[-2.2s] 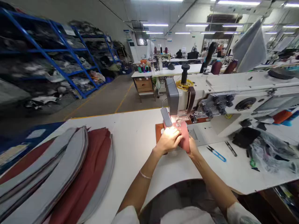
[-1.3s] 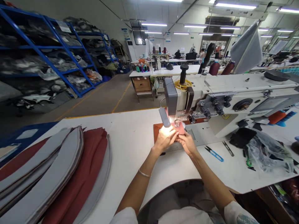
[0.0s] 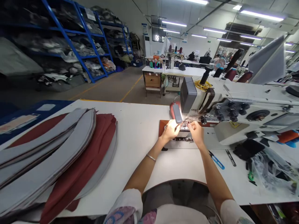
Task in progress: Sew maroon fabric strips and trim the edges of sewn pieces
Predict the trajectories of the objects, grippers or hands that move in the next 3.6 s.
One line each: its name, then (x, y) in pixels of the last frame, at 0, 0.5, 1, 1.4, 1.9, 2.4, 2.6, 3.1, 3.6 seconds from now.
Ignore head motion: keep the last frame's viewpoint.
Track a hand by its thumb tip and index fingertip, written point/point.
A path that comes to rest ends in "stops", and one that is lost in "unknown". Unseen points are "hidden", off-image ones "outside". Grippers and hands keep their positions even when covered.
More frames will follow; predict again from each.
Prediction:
maroon fabric strip: (86, 159) (86, 159) (86, 159) (80, 167) (114, 166) (185, 160) (186, 162) (188, 157) (188, 157)
left hand: (179, 126)/(182, 127) (175, 122)/(178, 124) (177, 120)/(178, 123) (120, 139)/(114, 133) (139, 147)/(143, 142) (182, 148)/(183, 140) (183, 139)/(185, 132) (185, 135)/(186, 129) (185, 134)/(187, 129)
right hand: (190, 125)/(190, 128) (187, 132)/(188, 125) (186, 133)/(186, 125) (196, 134)/(193, 133) (163, 147)/(161, 140) (181, 138)/(180, 132) (185, 136)/(184, 131) (187, 131)/(185, 129) (188, 140)/(184, 130)

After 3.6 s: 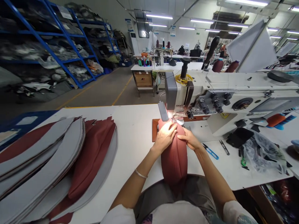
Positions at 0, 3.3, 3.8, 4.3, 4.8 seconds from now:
maroon fabric strip: (174, 156) (179, 141) (180, 138) (179, 133) (177, 126)
left hand: (175, 131)/(177, 125) (178, 135)/(178, 133) stops

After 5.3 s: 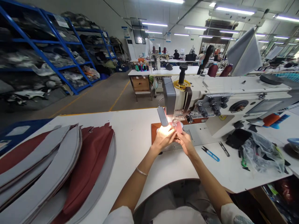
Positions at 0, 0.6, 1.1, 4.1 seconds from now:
maroon fabric strip: (178, 128) (175, 125) (173, 124) (158, 155)
blue thread snips: (211, 154) (211, 154) (211, 154) (152, 147)
left hand: (176, 133)/(176, 132) (172, 130)/(174, 130) (172, 128)/(173, 128) (139, 138)/(146, 137)
right hand: (177, 133)/(177, 131) (179, 125)/(180, 127) (179, 125)/(179, 126) (147, 142)/(153, 143)

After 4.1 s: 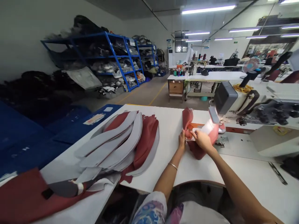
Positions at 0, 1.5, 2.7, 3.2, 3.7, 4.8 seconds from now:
maroon fabric strip: (187, 119) (174, 123) (174, 123) hidden hidden hidden
blue thread snips: (192, 139) (194, 155) (215, 162) hidden hidden hidden
right hand: (190, 132)/(193, 136) (190, 159)/(185, 168) (214, 171)/(209, 162) unknown

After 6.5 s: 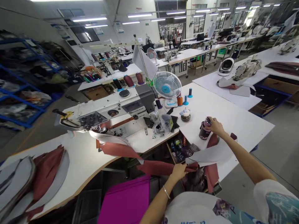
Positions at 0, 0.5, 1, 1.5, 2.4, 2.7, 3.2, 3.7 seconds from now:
blue thread snips: (209, 121) (201, 110) (201, 137) (202, 174) hidden hidden hidden (208, 168)
pink and black bottle: (206, 129) (199, 116) stops
sewn maroon and grey piece: (161, 168) (158, 171) (152, 169) (154, 169) (156, 173) (167, 187) (195, 165) (216, 148)
sewn maroon and grey piece: (119, 150) (119, 150) (119, 150) (119, 150) (119, 150) (109, 162) (160, 165) (160, 167)
left hand: (188, 174)/(186, 169) (187, 176)/(186, 168) (186, 176)/(190, 164) (184, 174)/(189, 163) (172, 175)/(173, 160) (123, 172)/(118, 180) (198, 179)/(197, 178) (197, 164)/(195, 166)
right hand: (206, 127)/(208, 118) (198, 115)/(201, 107) (199, 109)/(202, 106) (199, 168)/(199, 178) unknown

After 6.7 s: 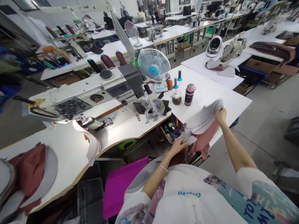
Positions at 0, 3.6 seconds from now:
blue thread snips: (221, 108) (194, 123)
sewn maroon and grey piece: (204, 118) (203, 112)
left hand: (188, 143)/(187, 142) (184, 132)/(184, 131)
right hand: (217, 107)/(218, 109) (193, 120)/(196, 126)

